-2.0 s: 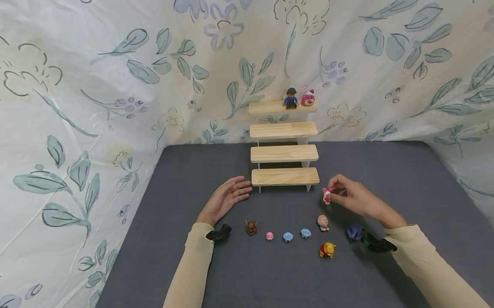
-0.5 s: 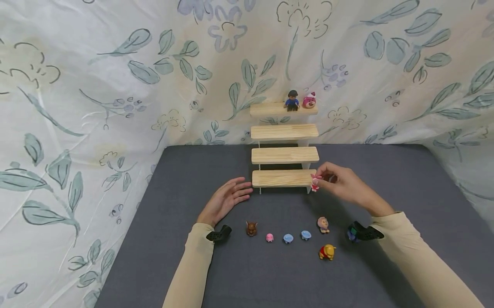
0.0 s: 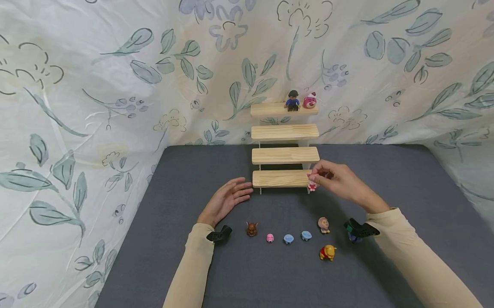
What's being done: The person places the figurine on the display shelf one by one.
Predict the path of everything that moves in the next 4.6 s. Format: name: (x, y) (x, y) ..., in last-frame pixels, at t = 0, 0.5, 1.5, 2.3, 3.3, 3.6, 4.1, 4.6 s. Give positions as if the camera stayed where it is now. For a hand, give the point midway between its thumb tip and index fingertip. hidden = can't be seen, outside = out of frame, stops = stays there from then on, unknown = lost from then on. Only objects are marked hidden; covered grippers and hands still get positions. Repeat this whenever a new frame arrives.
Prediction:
pink Piglet figurine: (312, 182) (310, 178) (308, 156) (308, 136) (291, 109) (289, 102) (289, 94) (286, 86)
right hand: (313, 179) (311, 172) (309, 147) (309, 126) (294, 97) (291, 90) (290, 80) (287, 74)

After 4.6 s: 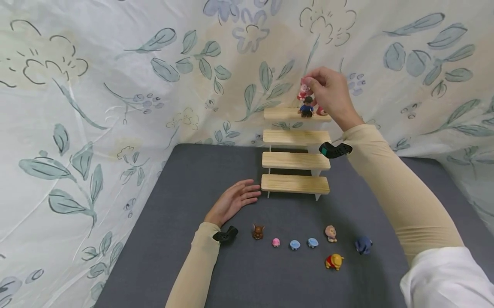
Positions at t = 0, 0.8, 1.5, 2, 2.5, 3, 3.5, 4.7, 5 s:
pink Piglet figurine: (303, 91) (293, 95) (287, 104) stops
right hand: (306, 79) (295, 83) (290, 93) (289, 97) (288, 97) (291, 93) (300, 84) (325, 154) (343, 167)

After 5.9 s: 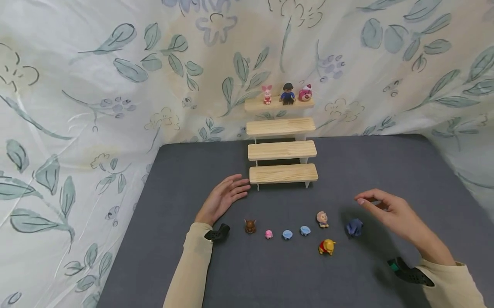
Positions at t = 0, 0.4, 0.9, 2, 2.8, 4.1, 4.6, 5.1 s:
purple-blue Eeyore figurine: (354, 228) (354, 228) (354, 228) (353, 227) (349, 228) (355, 203) (346, 183) (333, 166)
right hand: (360, 200) (354, 211) (348, 214) (353, 223) (347, 226) (359, 199) (349, 180) (334, 165)

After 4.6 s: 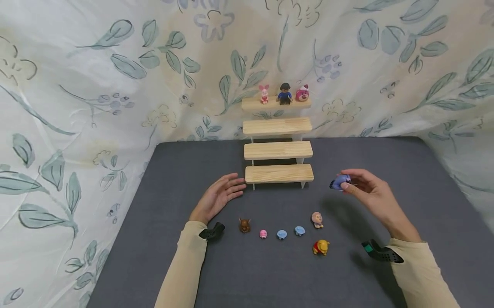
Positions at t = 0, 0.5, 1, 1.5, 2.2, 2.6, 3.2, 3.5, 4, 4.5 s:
purple-blue Eeyore figurine: (340, 182) (328, 166) (325, 161) (332, 150) (329, 131) (332, 113) (320, 102) (314, 107) (306, 116) (304, 118)
right hand: (344, 180) (329, 164) (328, 160) (336, 146) (334, 126) (334, 108) (325, 97) (318, 103) (311, 113) (308, 117)

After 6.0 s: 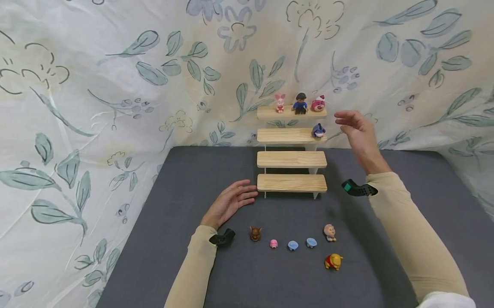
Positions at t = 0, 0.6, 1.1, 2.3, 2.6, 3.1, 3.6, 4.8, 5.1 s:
small light blue figurine: (293, 246) (293, 246) (293, 246) (293, 246) (293, 246) (293, 246) (293, 246) (294, 227) (297, 213)
right hand: (341, 118) (330, 127) (317, 156) (299, 200) (294, 216) (291, 237) (289, 247) (294, 229) (297, 215)

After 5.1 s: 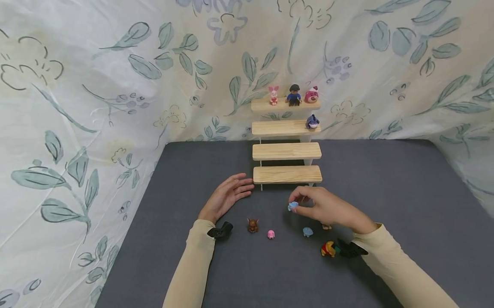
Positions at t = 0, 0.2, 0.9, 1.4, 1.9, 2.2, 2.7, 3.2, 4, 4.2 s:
small light blue figurine: (293, 206) (294, 196) (295, 164) (293, 134) (286, 113) (285, 114) (286, 120) (284, 123) (290, 121) (291, 121)
right hand: (293, 208) (294, 199) (296, 166) (294, 135) (287, 114) (286, 113) (287, 118) (286, 121) (291, 121) (291, 122)

